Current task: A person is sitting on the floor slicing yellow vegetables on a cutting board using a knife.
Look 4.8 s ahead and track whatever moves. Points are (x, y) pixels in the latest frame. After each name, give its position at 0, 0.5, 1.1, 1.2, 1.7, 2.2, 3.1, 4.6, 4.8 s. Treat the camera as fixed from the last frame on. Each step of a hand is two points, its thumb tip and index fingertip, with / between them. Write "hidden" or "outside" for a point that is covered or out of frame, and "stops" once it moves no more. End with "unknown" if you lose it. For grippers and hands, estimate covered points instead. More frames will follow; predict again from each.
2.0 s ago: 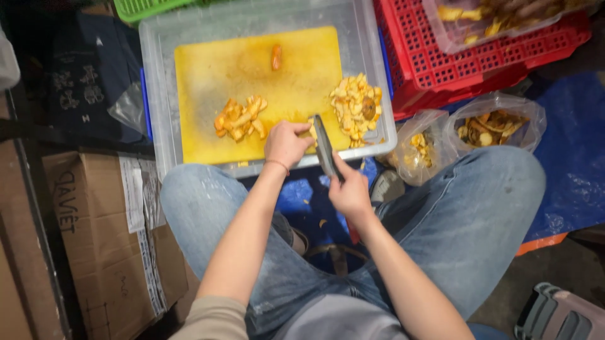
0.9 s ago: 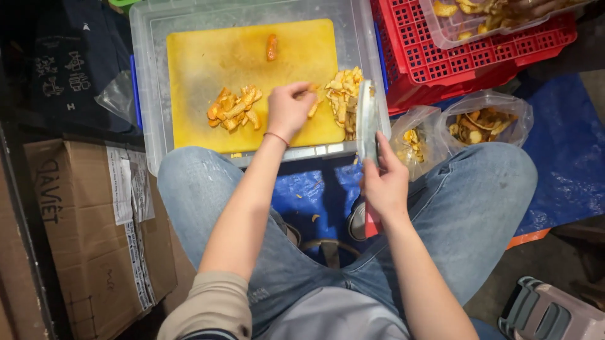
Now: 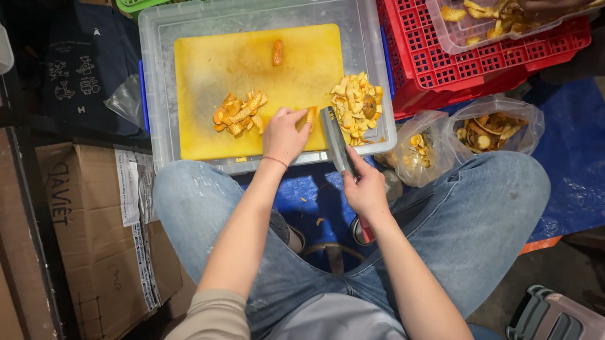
knife with red handle: (345, 170) (334, 161) (329, 157) (329, 160) (326, 159) (324, 158) (319, 161) (323, 152) (382, 138)
yellow-orange peel strip: (311, 116) (311, 116) (313, 116) (313, 116) (311, 115) (309, 115) (303, 114) (291, 121) (323, 101)
left hand: (309, 127)/(307, 113) (308, 123)/(310, 114) (310, 126)/(310, 109) (310, 125)/(310, 109) (309, 125)/(310, 110) (304, 123)/(306, 113) (300, 116)/(300, 116) (299, 119)/(298, 116) (328, 104)/(327, 96)
right hand: (344, 175)/(348, 146) (333, 166)/(336, 139) (328, 164)/(333, 138) (329, 166)/(334, 140) (323, 163)/(331, 137) (321, 164)/(328, 139) (318, 164)/(319, 139) (324, 156)/(325, 130) (382, 149)/(396, 112)

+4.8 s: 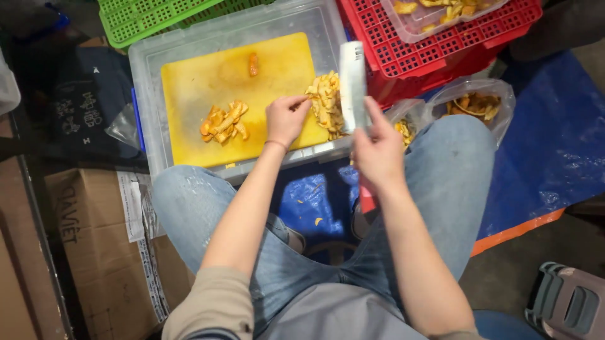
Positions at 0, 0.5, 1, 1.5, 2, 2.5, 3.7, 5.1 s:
knife with red handle: (357, 125) (375, 124) (370, 126) (344, 137) (327, 145) (322, 158) (314, 170) (308, 159)
yellow-orange peel strip: (304, 102) (282, 119) (217, 111) hidden hidden hidden hidden hidden
dark orange peel piece: (253, 64) (253, 64) (253, 64) (254, 52) (279, 101) (275, 114) (286, 125) (281, 124)
left hand: (309, 104)/(308, 98) (289, 129)/(275, 114) (230, 118)/(216, 109) (258, 66)/(252, 62) (267, 119)/(277, 109) (277, 129)/(275, 114) (287, 136)/(286, 127) (286, 136)/(285, 127)
right hand: (358, 134)/(365, 100) (374, 131)/(386, 99) (370, 133)/(380, 101) (342, 145)/(346, 115) (328, 152)/(328, 127) (322, 164)/(321, 136) (315, 177)/(315, 151) (307, 163)/(306, 139)

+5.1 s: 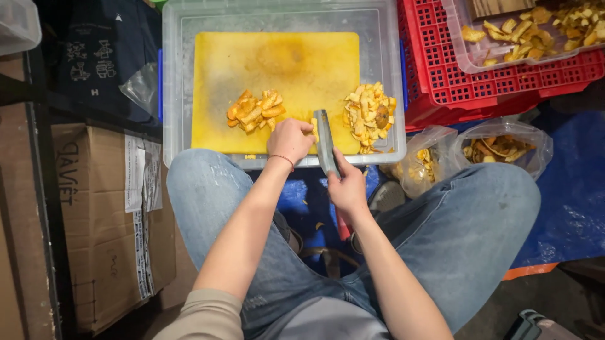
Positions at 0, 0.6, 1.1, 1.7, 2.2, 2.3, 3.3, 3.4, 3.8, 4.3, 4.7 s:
knife with red handle: (331, 170) (329, 169) (331, 172) (329, 177) (331, 183) (340, 178) (299, 154) (286, 149) (262, 140) (256, 144) (258, 137)
pile of orange peel slices: (255, 110) (255, 110) (255, 110) (255, 110) (255, 110) (255, 110) (247, 103) (245, 100) (234, 93) (244, 89) (254, 80)
dark orange peel piece: (315, 130) (315, 128) (315, 132) (311, 134) (288, 124) (281, 122) hidden hidden hidden hidden hidden
left hand: (312, 139)/(312, 129) (312, 138)/(313, 128) (314, 140)/(309, 124) (313, 139)/(311, 130) (296, 123)/(294, 119) (294, 121)/(291, 117) (233, 83)/(209, 76) (240, 86)/(217, 73) (232, 81)/(218, 70) (276, 99)/(258, 73) (269, 93)/(269, 83)
right hand: (329, 174)/(333, 148) (327, 174)/(332, 147) (328, 176)/(333, 149) (328, 184)/(330, 156) (330, 187)/(331, 161) (340, 182)/(344, 156) (305, 158)/(313, 132) (296, 151)/(301, 123) (273, 146)/(276, 116) (264, 147)/(271, 119) (257, 144)/(264, 115)

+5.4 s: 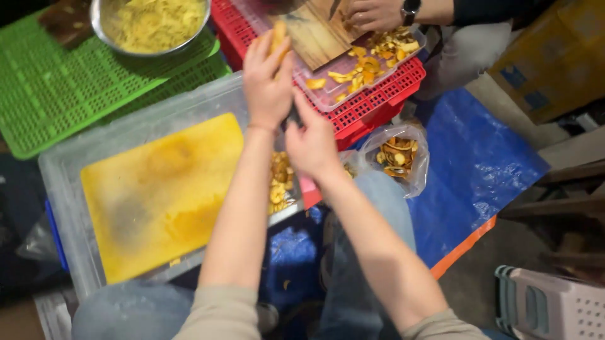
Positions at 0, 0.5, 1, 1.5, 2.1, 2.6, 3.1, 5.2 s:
knife with red handle: (296, 123) (389, 99) (370, 104) (272, 163) (216, 185) (209, 186) stops
pile of orange peel slices: (278, 42) (337, 66) (337, 70) (330, 65) stops
left hand: (291, 58)/(289, 40) (339, 72)/(339, 63) (336, 91)/(335, 44) (152, 190)/(137, 170) (175, 198)/(164, 177) (109, 263)/(101, 242) outside (122, 328)/(88, 322)
right hand: (294, 128)/(291, 89) (389, 101)/(389, 73) (366, 103)/(371, 78) (273, 164)/(261, 135) (228, 205)/(217, 176) (322, 179)/(319, 145) (387, 187)/(391, 170) (403, 211)/(451, 185)

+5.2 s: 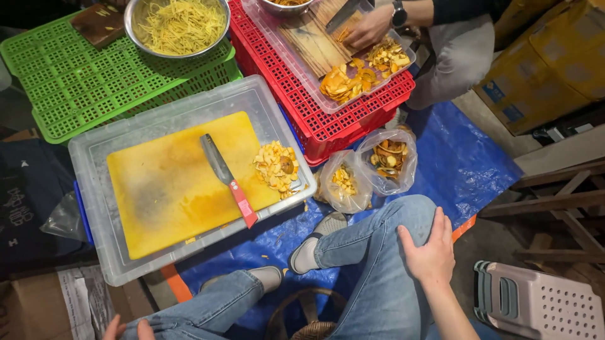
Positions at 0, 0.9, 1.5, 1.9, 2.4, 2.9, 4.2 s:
knife with red handle: (230, 180) (219, 211) (215, 216) (247, 247) (280, 248) (260, 266) (216, 248)
handful of orange peel slices: hidden hidden (322, 77) (241, 100) (163, 201) (151, 196) (151, 196)
left hand: (145, 325)/(116, 317) (311, 106)/(295, 102) (315, 88)/(309, 79) (249, 110)/(230, 100) (154, 200)/(152, 202) (187, 212)/(195, 206) (210, 218)/(213, 214)
right hand: (401, 231)/(443, 211) (245, 210)/(248, 202) (244, 233)/(246, 226) (258, 263)/(252, 258) (280, 257)/(284, 256) (266, 271)/(263, 261) (237, 260)/(241, 253)

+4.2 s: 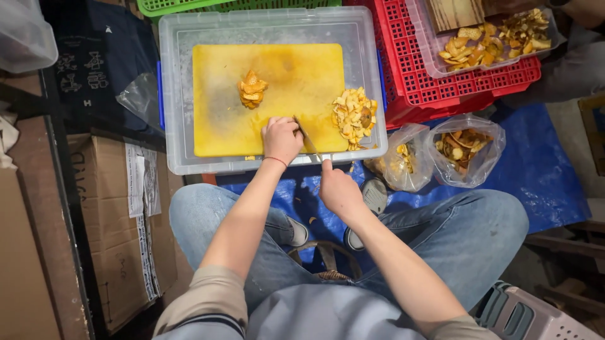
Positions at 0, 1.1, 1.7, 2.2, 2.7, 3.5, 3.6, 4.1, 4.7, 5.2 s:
right hand: (326, 178)/(328, 173) (325, 178)/(326, 174) (328, 181)/(327, 175) (323, 172)/(322, 164) (328, 177)/(328, 173) (324, 169)/(325, 167) (328, 174)/(330, 173) (325, 168)/(328, 170) (324, 160)/(328, 161) (326, 176)/(329, 176)

